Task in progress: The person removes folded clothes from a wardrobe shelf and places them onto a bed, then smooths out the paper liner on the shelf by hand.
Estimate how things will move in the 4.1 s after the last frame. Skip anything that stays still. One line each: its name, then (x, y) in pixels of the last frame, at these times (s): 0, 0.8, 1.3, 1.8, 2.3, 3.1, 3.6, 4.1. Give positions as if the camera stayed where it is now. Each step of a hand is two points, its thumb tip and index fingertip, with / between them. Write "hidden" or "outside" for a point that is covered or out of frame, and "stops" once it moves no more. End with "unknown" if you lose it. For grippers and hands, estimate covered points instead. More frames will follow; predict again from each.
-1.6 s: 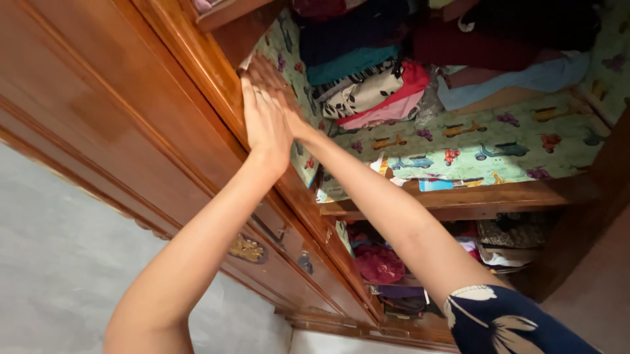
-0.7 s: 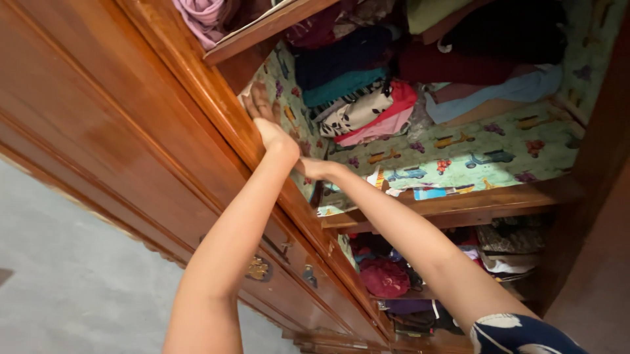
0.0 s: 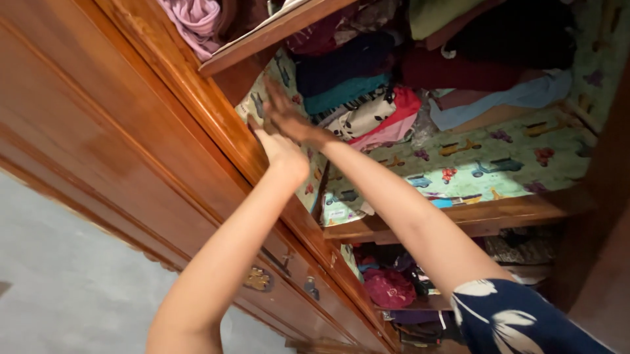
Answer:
green scooter-print paper liner: (448, 165) (437, 160) (438, 163) (428, 165) (423, 166) (419, 168) (417, 167) (408, 162)
left hand: (297, 180)/(286, 145) (297, 167)/(288, 126) (370, 180)/(357, 160) (363, 182)/(358, 169) (367, 191)/(358, 191) (374, 190)/(367, 176) (381, 195)/(383, 175) (382, 199)/(380, 181)
right hand: (262, 104)/(265, 75) (310, 149)/(311, 146) (365, 182)/(360, 161) (376, 184)/(376, 168) (378, 190)/(376, 173) (381, 188)/(384, 172) (391, 201)/(391, 192) (388, 183)/(377, 172)

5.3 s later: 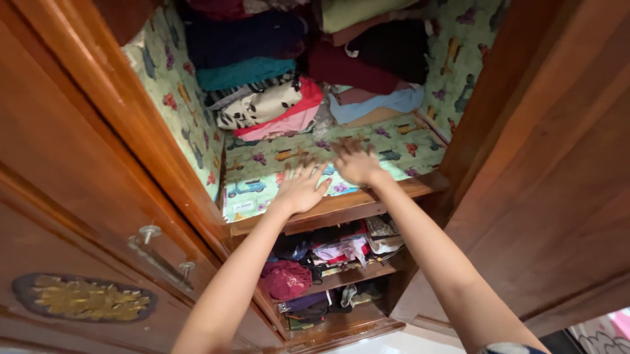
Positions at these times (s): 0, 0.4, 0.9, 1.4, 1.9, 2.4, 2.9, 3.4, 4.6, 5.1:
left hand: (329, 182)/(324, 161) (331, 173)/(329, 173) (365, 156)/(360, 139) (393, 156)/(392, 140) (384, 170)/(383, 154) (387, 189)/(381, 165) (396, 154)/(397, 136) (383, 135)/(388, 126) (360, 170)/(357, 153) (357, 190)/(353, 168)
right hand: (336, 160)/(334, 141) (340, 179)/(337, 159) (365, 144)/(370, 127) (399, 141)/(422, 129) (390, 160)/(404, 144) (387, 180)/(395, 165) (406, 148)/(421, 134) (392, 132)/(409, 119) (367, 169)/(368, 154) (361, 186)/(364, 166)

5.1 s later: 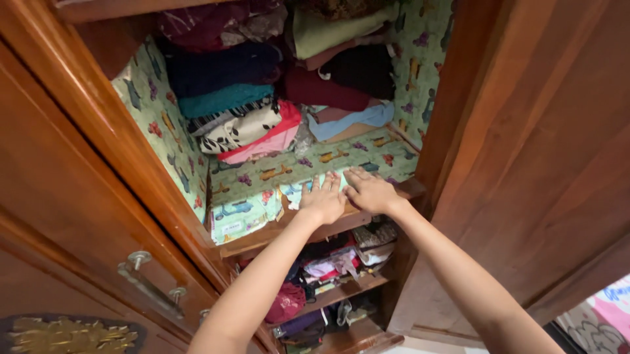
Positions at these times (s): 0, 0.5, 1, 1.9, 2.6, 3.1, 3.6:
green scooter-print paper liner: (310, 172) (311, 170) (309, 175) (301, 182) (306, 182) (314, 181) (308, 178)
left hand: (343, 192)/(337, 173) (315, 172)/(303, 156) (283, 172)/(275, 157) (273, 210)/(266, 193) (244, 198)/(225, 184) (238, 190)/(224, 180) (245, 201)/(232, 185)
right hand: (346, 188)/(347, 171) (323, 166)/(326, 148) (287, 173)/(296, 157) (279, 212)/(271, 194) (277, 184)/(273, 174) (245, 193)/(241, 177) (261, 201)/(262, 188)

